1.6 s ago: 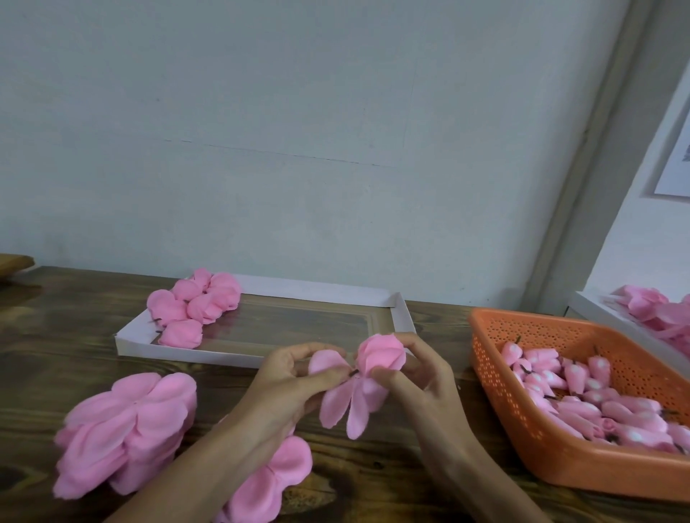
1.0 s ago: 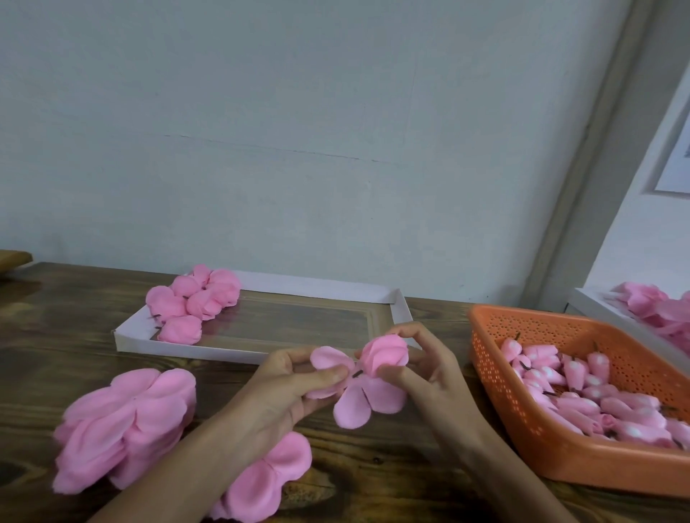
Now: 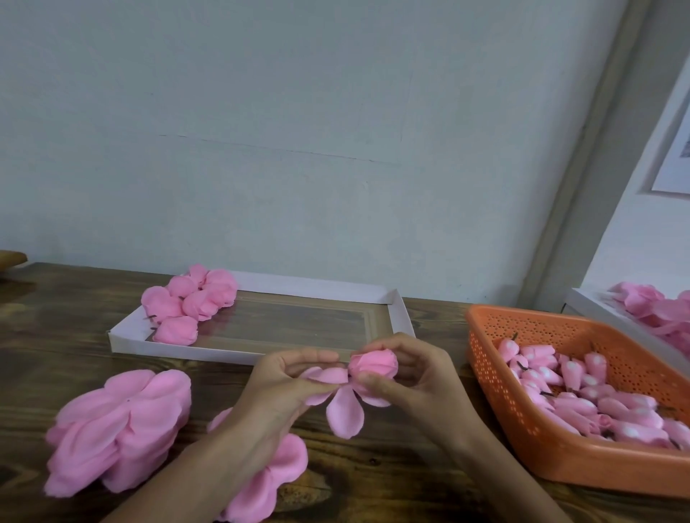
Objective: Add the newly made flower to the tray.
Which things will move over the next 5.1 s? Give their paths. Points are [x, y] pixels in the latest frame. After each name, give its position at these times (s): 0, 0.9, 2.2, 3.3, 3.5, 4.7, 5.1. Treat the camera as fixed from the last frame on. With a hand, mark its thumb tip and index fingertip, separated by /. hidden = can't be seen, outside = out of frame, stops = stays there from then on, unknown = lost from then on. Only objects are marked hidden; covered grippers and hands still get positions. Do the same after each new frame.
pink foam rose: [361, 377] [350, 374] [363, 374] [360, 369] [361, 364] [366, 362] [368, 361]
left hand: [344, 390]/[343, 361] [335, 358]/[339, 359] [365, 390]/[371, 337] [349, 349]/[358, 338] [344, 354]/[346, 325] [361, 369]/[362, 336] [354, 350]/[358, 330]
right hand: [360, 378]/[362, 352] [353, 385]/[359, 353] [363, 381]/[366, 318] [360, 371]/[365, 335] [365, 369]/[366, 336] [356, 371]/[361, 326] [364, 367]/[366, 331]

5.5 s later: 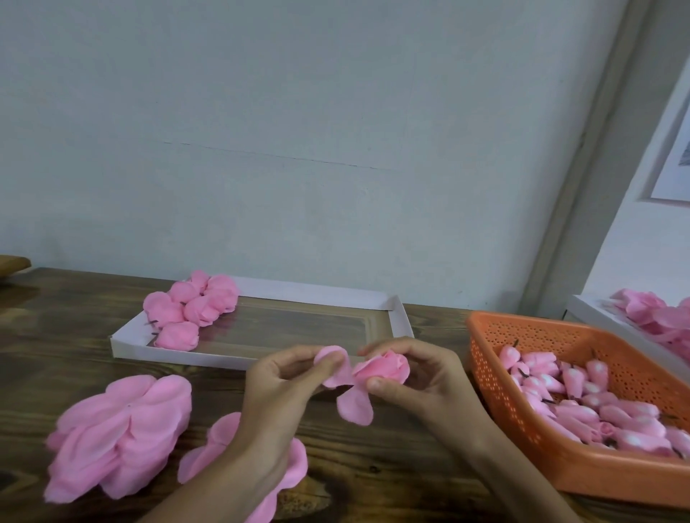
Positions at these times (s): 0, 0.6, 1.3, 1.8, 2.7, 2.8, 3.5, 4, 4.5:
pink foam rose: [372, 373] [364, 375] [331, 416] [306, 402] [287, 387] [289, 389] [298, 390] [287, 392] [302, 396]
left hand: [338, 360]/[338, 352] [347, 360]/[355, 351] [315, 339]/[352, 366] [293, 337]/[322, 383] [269, 328]/[300, 365] [274, 328]/[301, 367] [290, 328]/[305, 372] [271, 328]/[295, 376] [291, 335]/[312, 389]
right hand: [368, 380]/[366, 357] [343, 382]/[348, 361] [307, 428]/[308, 392] [303, 423]/[325, 395] [298, 441]/[306, 437] [299, 437]/[310, 434] [311, 413]/[320, 415] [310, 426]/[298, 417] [299, 432]/[317, 423]

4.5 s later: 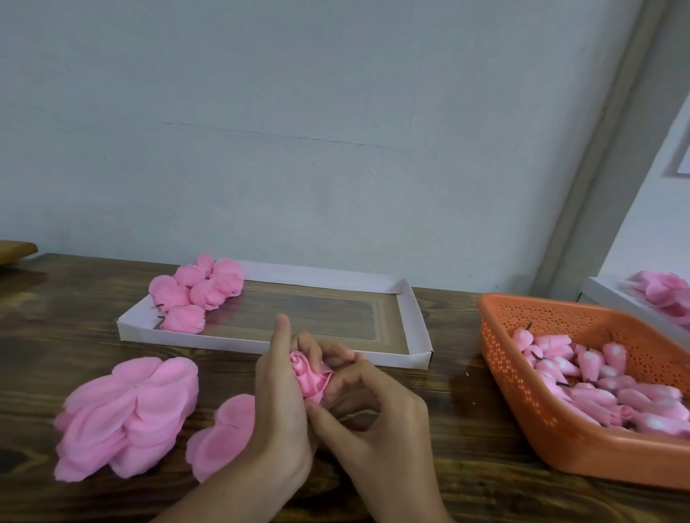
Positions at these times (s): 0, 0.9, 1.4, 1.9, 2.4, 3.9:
pink foam rose: [308, 378] [311, 372] [310, 375] [319, 375] [323, 381] [328, 380]
left hand: [297, 316]/[319, 371] [304, 324]/[348, 344] [301, 321]/[342, 353] [304, 324]/[344, 362] [320, 323]/[344, 361] [316, 320]/[356, 342]
right hand: [306, 414]/[325, 405] [307, 408]/[317, 382] [330, 378]/[334, 385] [324, 388]/[328, 370] [345, 373]/[341, 374] [330, 389]/[348, 369]

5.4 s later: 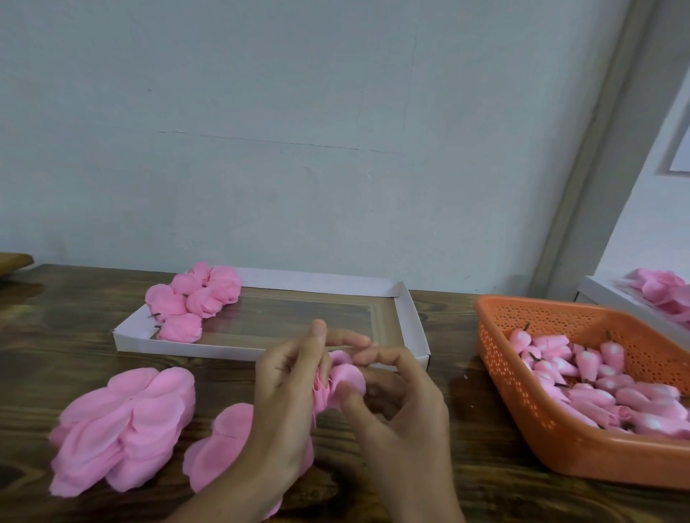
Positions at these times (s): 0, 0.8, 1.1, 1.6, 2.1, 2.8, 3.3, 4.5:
pink foam rose: [335, 383] [300, 383] [310, 388] [306, 393] [322, 388] [306, 379] [317, 392] [335, 357]
left hand: [320, 327]/[336, 383] [284, 315]/[305, 364] [295, 318]/[317, 368] [278, 321]/[317, 378] [306, 324]/[328, 376] [301, 321]/[312, 363] [308, 317]/[346, 344] [372, 370]/[372, 357]
right hand: [337, 389]/[351, 371] [323, 413]/[310, 373] [318, 405]/[313, 386] [305, 429]/[314, 414] [309, 416]/[341, 376] [309, 412]/[314, 392] [312, 412]/[308, 369] [337, 377]/[327, 356]

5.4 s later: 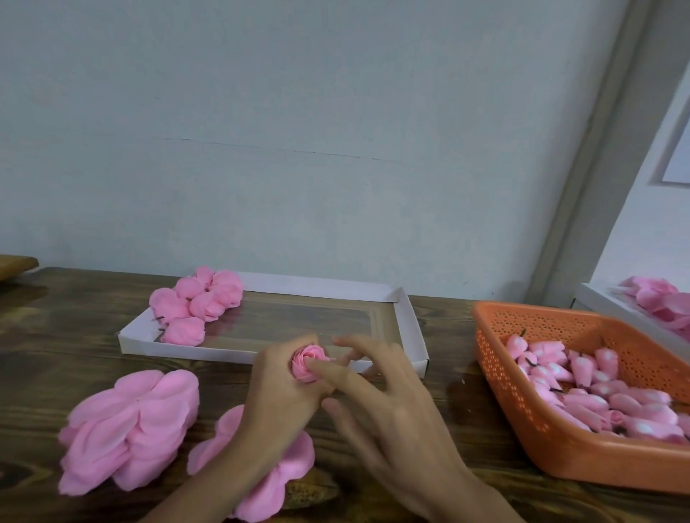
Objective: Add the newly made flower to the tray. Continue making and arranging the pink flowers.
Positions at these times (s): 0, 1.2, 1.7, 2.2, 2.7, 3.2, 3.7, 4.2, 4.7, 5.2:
pink foam rose: [308, 364] [311, 364] [308, 364] [327, 377] [316, 372] [306, 366] [304, 364] [290, 313] [260, 291] [262, 292]
left hand: [340, 382]/[363, 347] [363, 357]/[350, 383] [361, 353]/[355, 382] [340, 382]/[355, 360] unknown
right hand: [333, 399]/[313, 360] [317, 389]/[300, 373] [340, 380]/[326, 376] [338, 388]/[323, 363] [336, 392]/[318, 361] [320, 407]/[320, 375] [315, 392]/[309, 381] [326, 391]/[323, 385] [334, 396]/[335, 378] [329, 399]/[334, 382]

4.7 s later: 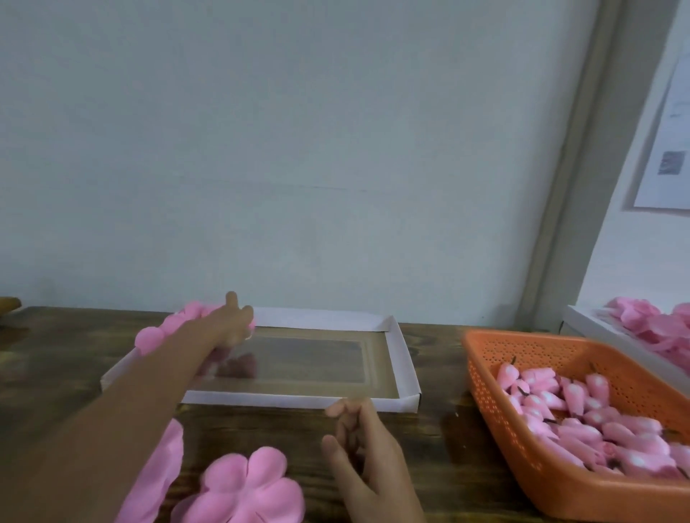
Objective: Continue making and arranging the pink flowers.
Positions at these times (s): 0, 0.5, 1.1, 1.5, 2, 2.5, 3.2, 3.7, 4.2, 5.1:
pink five-petal cutout: [244, 491] [244, 491] [244, 491] [238, 501] [238, 501] [236, 495] [315, 379] [318, 394] [321, 394] [326, 420]
pink foam bud: hidden hidden hidden [563, 402] [469, 257] [434, 238] [374, 308] [354, 378] [352, 381] [350, 388]
left hand: [240, 323]/[236, 310] [237, 323]/[248, 314] [259, 449]/[277, 422] [251, 455]/[255, 455] [235, 456]/[236, 457] [215, 449]/[222, 460] [300, 365]/[301, 363] [320, 386]/[314, 374] [315, 387]/[322, 385] [342, 409]/[346, 401]
right hand: [324, 441]/[324, 423] [318, 445]/[323, 426] [549, 377]/[540, 367] [588, 419]/[561, 401] [448, 262]/[476, 257] [422, 230]/[426, 257] [369, 299]/[360, 316] [346, 385]/[344, 375] [345, 388]/[342, 375] [333, 397]/[347, 373]

